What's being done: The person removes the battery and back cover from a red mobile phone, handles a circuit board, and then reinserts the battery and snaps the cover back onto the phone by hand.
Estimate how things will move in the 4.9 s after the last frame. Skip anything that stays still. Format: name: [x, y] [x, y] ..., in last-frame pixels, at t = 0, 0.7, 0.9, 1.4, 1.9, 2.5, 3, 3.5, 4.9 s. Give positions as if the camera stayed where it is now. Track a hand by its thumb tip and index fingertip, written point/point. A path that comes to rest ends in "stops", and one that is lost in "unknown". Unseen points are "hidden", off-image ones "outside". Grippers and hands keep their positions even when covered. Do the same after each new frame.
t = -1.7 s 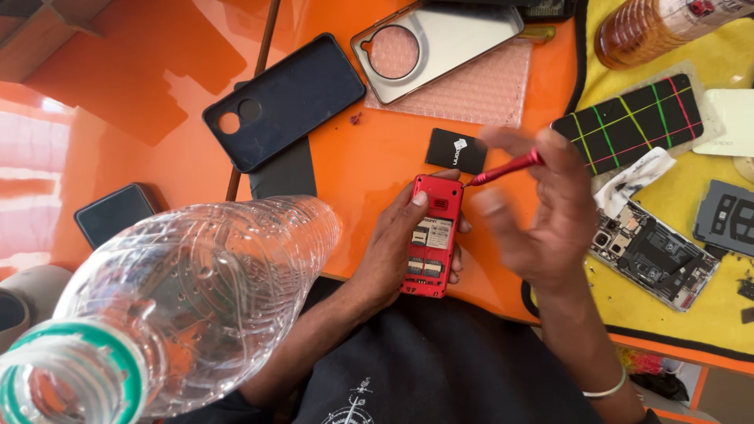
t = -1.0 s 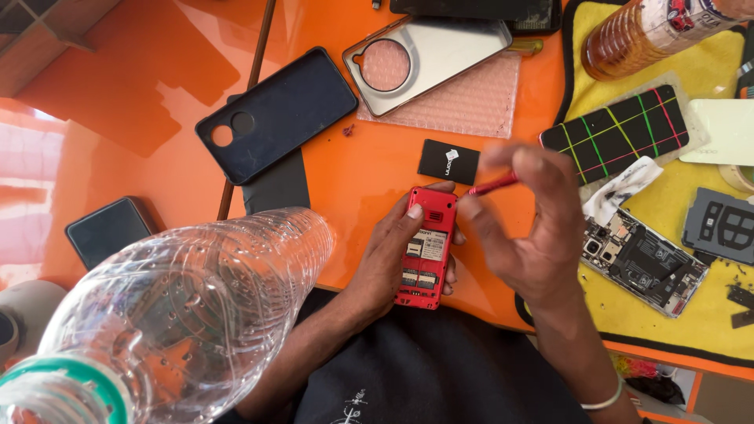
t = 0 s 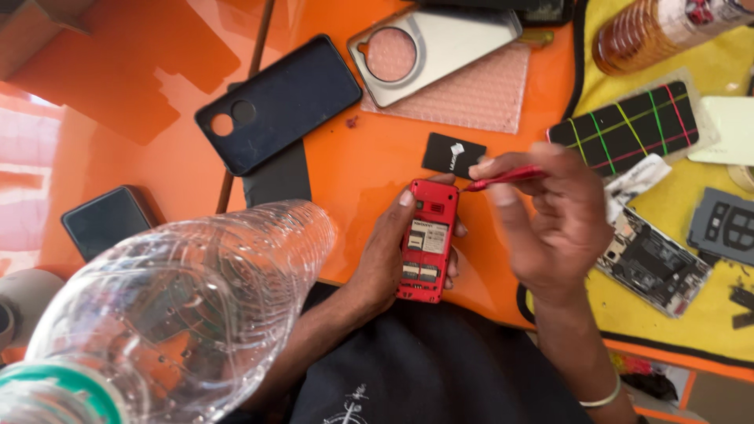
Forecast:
red precision screwdriver: [504, 178] [500, 181] [506, 182] [530, 191] [513, 257] [478, 280] [481, 271] [477, 265] [471, 261]
left hand: [407, 191]/[452, 181] [396, 188]/[453, 177] [400, 189]/[456, 179] [403, 192]/[455, 180] [393, 188]/[449, 175] [400, 193]/[445, 175] stops
right hand: [500, 187]/[552, 145] [489, 191]/[534, 147] [485, 189]/[538, 142] [511, 193]/[588, 157] [497, 263]/[575, 237] [459, 283]/[486, 277] [468, 268]/[505, 260] [459, 267]/[495, 253] [451, 274]/[482, 254]

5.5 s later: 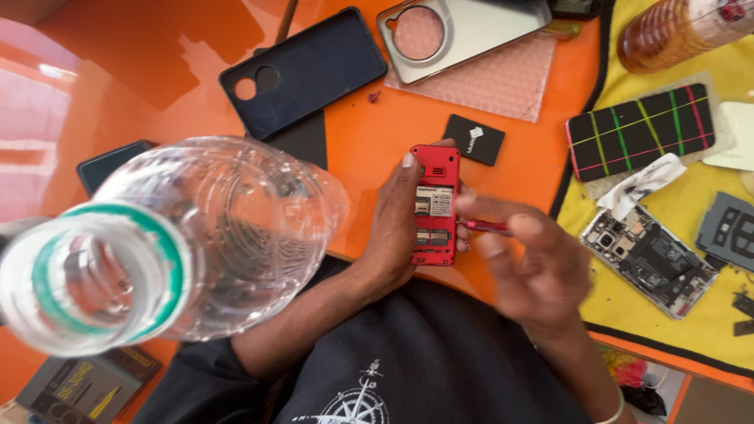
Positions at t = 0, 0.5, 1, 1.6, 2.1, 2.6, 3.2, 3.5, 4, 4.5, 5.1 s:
red precision screwdriver: [488, 226] [495, 217] [502, 214] [500, 220] [504, 210] [502, 211] [498, 205] [509, 207] [512, 207] [536, 216] [508, 250]
right hand: [474, 247]/[520, 207] [487, 231]/[521, 191] [491, 228]/[538, 187] [477, 229]/[529, 195] [488, 219]/[543, 176] [483, 218]/[545, 180] [479, 219]/[549, 175] [480, 221]/[549, 175] [478, 219]/[552, 171] [511, 226]/[606, 191] [489, 258]/[560, 225]

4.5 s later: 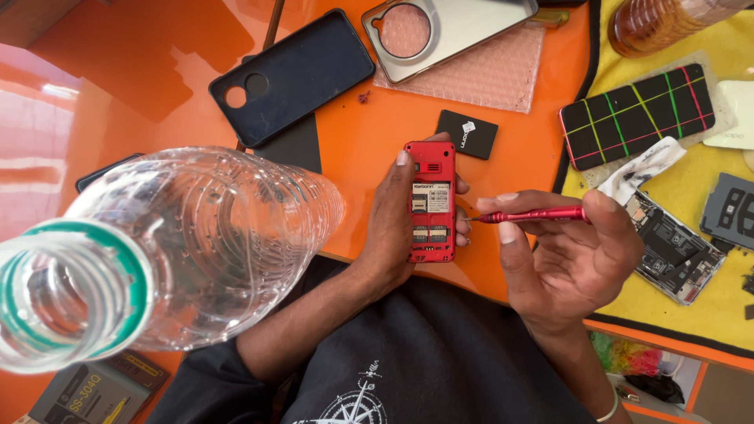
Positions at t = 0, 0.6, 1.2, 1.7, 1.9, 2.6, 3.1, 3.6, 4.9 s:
red mobile phone: [431, 201] [429, 202] [432, 194] [423, 185] [419, 180] [441, 198] [442, 193] [432, 182] [443, 182]
red precision screwdriver: [530, 216] [503, 251] [498, 251] [494, 235] [488, 228] [488, 256] [501, 247] [489, 237] [500, 238]
left hand: [399, 153]/[445, 140] [394, 153]/[442, 136] [394, 144]/[437, 129] [381, 142]/[424, 125] [377, 138]/[419, 120] [414, 142]/[459, 144] [412, 140]/[457, 134] [399, 138]/[442, 136] [408, 134]/[455, 148]
right hand: [506, 226]/[597, 187] [486, 260]/[552, 223] [473, 256]/[508, 229] [486, 242]/[536, 211] [473, 243]/[523, 207] [471, 261]/[515, 225] [487, 255]/[534, 219] [478, 244]/[522, 216] [478, 241]/[532, 206]

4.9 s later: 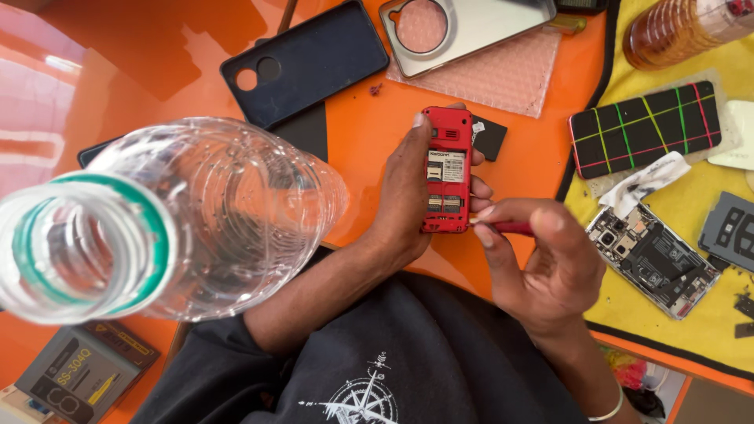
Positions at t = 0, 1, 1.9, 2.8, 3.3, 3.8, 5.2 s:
red precision screwdriver: [504, 226] [501, 229] [511, 226] [506, 230] [509, 232] [515, 238] [501, 221]
left hand: [415, 117]/[461, 135] [415, 119]/[467, 139] [419, 116]/[468, 123] [420, 114]/[465, 101] stops
right hand: [480, 229]/[542, 194] [484, 237]/[534, 202] [503, 232]/[555, 198] [488, 239]/[544, 213] [497, 237]/[552, 210] [503, 242]/[558, 220] [476, 232]/[562, 196]

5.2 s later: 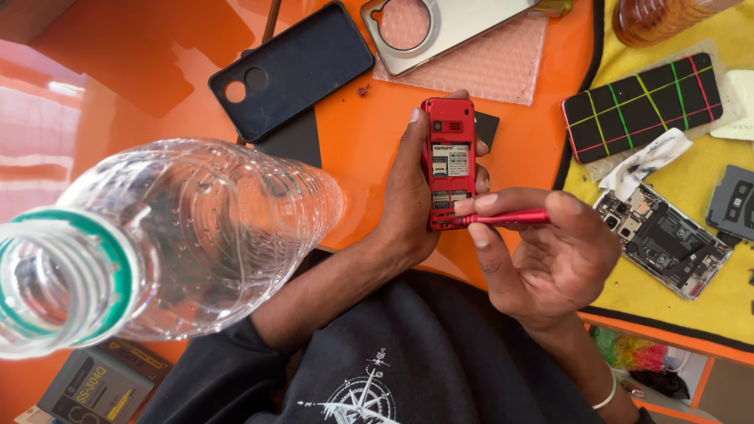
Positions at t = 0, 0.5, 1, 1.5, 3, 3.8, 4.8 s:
red mobile phone: [450, 164] [435, 157] [426, 150] [447, 169] [470, 191] [443, 165] [437, 159]
red precision screwdriver: [500, 218] [480, 212] [476, 195] [466, 213] [436, 227] [460, 221] [445, 215]
left hand: [412, 113]/[463, 97] [396, 111]/[439, 89] [384, 110]/[422, 87] [417, 119]/[466, 139] [448, 130]/[487, 158] [400, 122]/[444, 104] [400, 115]/[445, 114]
right hand: [477, 230]/[558, 189] [454, 221]/[520, 171] [444, 207]/[512, 162] [437, 231]/[495, 184] [439, 247]/[457, 208] [450, 233]/[474, 186] [424, 234]/[460, 199]

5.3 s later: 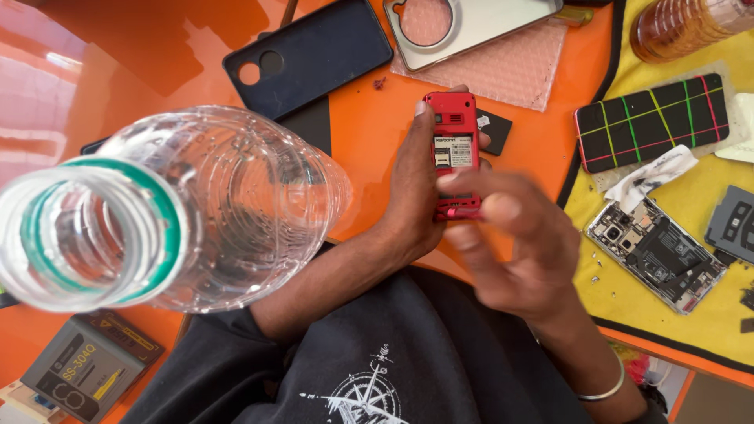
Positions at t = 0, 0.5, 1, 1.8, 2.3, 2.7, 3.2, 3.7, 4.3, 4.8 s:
red mobile phone: [454, 155] [454, 156] [456, 155] [456, 157] [454, 153] [459, 159] [461, 167] [455, 158] [455, 164] [472, 162]
red precision screwdriver: [464, 204] [468, 205] [479, 200] [473, 212] [474, 210] [475, 211] [493, 243] [479, 231] [452, 216] [482, 210]
left hand: [418, 107]/[465, 111] [418, 105]/[467, 118] [422, 108]/[470, 122] [428, 105]/[472, 95] [426, 104]/[470, 95] [430, 109]/[474, 98] [432, 119]/[473, 112] [426, 108]/[472, 109] [438, 106]/[488, 106] [453, 105]/[497, 114]
right hand: [457, 225]/[494, 188] [458, 218]/[498, 176] [469, 215]/[516, 164] [464, 218]/[502, 198] [465, 214]/[505, 189] [459, 220]/[507, 192] [470, 244]/[525, 227] [463, 234]/[523, 221] [436, 215]/[481, 196] [464, 211]/[523, 186]

